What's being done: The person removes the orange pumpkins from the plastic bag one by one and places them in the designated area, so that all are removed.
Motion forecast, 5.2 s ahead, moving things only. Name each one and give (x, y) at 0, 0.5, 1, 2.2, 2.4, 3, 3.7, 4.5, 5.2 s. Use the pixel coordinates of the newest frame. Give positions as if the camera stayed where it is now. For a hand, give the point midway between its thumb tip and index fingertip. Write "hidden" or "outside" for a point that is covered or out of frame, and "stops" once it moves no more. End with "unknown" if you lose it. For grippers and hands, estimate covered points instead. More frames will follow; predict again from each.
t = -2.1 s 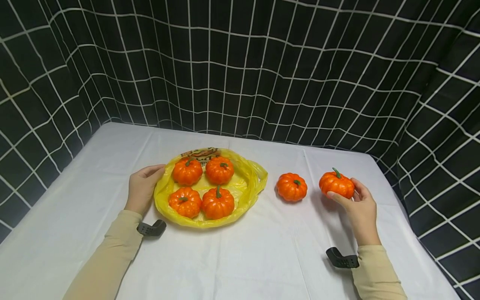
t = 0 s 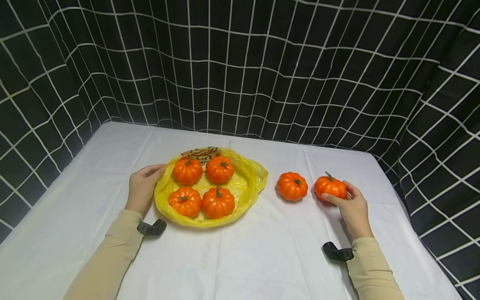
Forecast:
right hand: (336, 184) (336, 185) (336, 186) (336, 186) (338, 186) (343, 179) (321, 173) (293, 176) (271, 182)

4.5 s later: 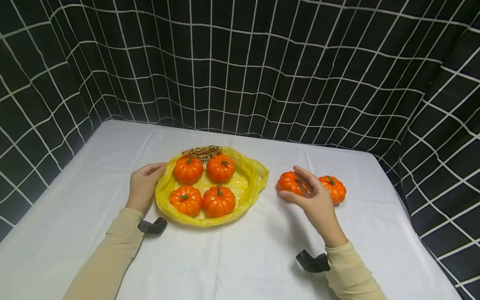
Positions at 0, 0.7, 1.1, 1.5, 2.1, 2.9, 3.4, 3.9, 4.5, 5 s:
right hand: (294, 176) (271, 181) (262, 184) (253, 187) (245, 187) (237, 189) (235, 192) stops

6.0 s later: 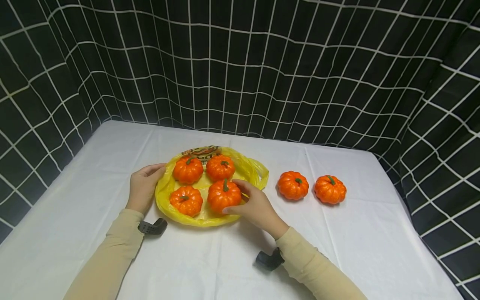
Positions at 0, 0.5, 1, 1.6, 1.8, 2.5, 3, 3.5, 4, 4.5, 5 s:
orange pumpkin with long stem: (224, 197) (234, 195) (247, 196) (261, 199) (266, 200) (282, 205) (296, 208) (313, 209) (326, 212) (338, 213) (351, 210)
right hand: (239, 190) (248, 189) (261, 191) (274, 193) (278, 193) (294, 199) (307, 201) (322, 203) (334, 205) (345, 205) (357, 202)

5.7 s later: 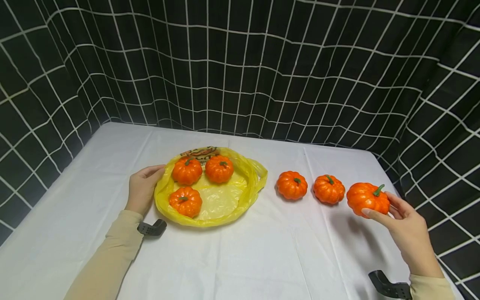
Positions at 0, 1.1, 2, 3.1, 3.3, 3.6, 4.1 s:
orange pumpkin with long stem: (367, 200) (371, 191) (368, 194) stops

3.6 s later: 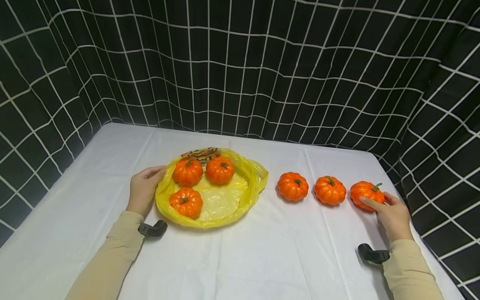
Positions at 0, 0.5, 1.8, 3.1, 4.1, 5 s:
right hand: (374, 189) (373, 189) (368, 180) (299, 177) (253, 185) (226, 189)

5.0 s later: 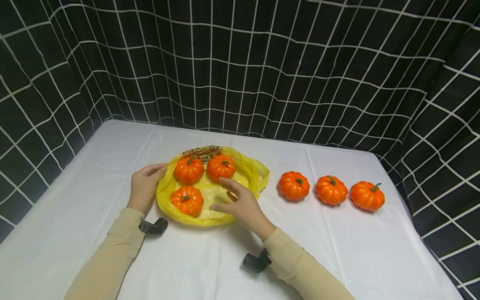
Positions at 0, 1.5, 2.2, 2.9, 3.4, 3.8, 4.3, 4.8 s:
orange pumpkin with short stem: (187, 201) (187, 201) (192, 200) (217, 199) (245, 201) (264, 207) (280, 213) (294, 219)
right hand: (228, 188) (205, 193) (210, 192) (234, 191) (260, 195) (277, 199) (294, 204) (306, 210)

